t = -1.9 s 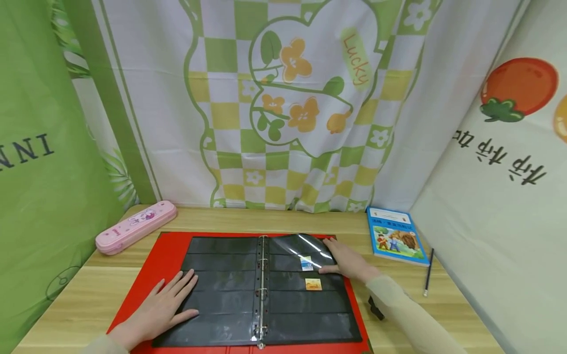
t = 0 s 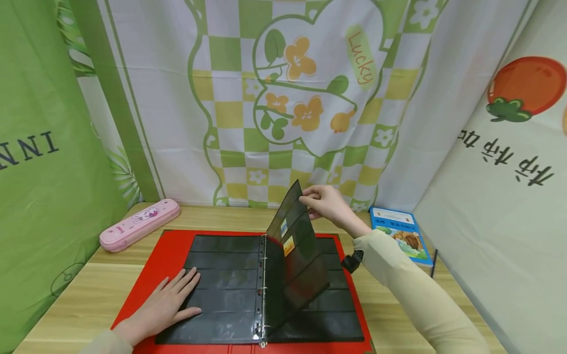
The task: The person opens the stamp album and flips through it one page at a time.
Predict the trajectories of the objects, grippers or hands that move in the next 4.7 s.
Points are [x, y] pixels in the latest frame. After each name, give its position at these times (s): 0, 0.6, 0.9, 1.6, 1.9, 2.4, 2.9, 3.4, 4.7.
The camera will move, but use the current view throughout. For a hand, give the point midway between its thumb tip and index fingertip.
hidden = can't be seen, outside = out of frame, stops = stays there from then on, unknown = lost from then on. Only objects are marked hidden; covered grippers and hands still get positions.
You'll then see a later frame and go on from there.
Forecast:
black album page with blue and orange stamps: [296, 264] [284, 258] [280, 257] [275, 263] [267, 264] [237, 269] [215, 277] [217, 287] [219, 287]
left hand: [207, 290] [212, 284] [245, 261] [287, 248] [274, 247] [224, 252] [179, 274] [178, 297] [201, 289]
right hand: [304, 196] [292, 196] [284, 196] [275, 198] [275, 198] [298, 221] [317, 241] [324, 246] [325, 252]

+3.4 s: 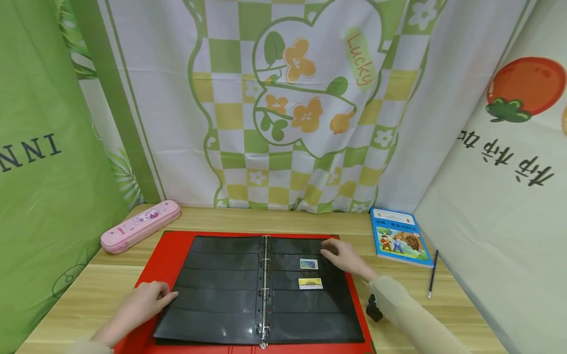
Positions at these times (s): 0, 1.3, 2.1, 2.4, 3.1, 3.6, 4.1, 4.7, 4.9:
black album page with blue and yellow stamps: [311, 288] [311, 288] [311, 283] [312, 283] [308, 278] [296, 261] [287, 253] [277, 250] [270, 250]
left hand: [178, 298] [201, 290] [202, 291] [202, 292] [202, 291] [201, 292] [202, 292] [222, 268] [250, 253]
right hand: [325, 247] [326, 253] [324, 254] [327, 250] [338, 235] [316, 209] [301, 198] [284, 195] [276, 195]

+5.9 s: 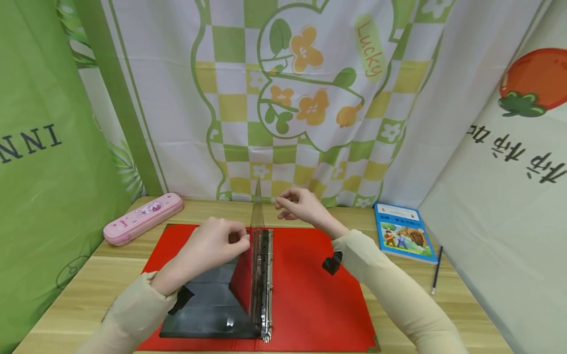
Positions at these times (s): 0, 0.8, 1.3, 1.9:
black album page with blue and yellow stamps: [251, 259] [224, 269] [218, 275] [221, 281]
left hand: [247, 244] [195, 259] [181, 279] [179, 293]
right hand: [280, 201] [295, 268] stops

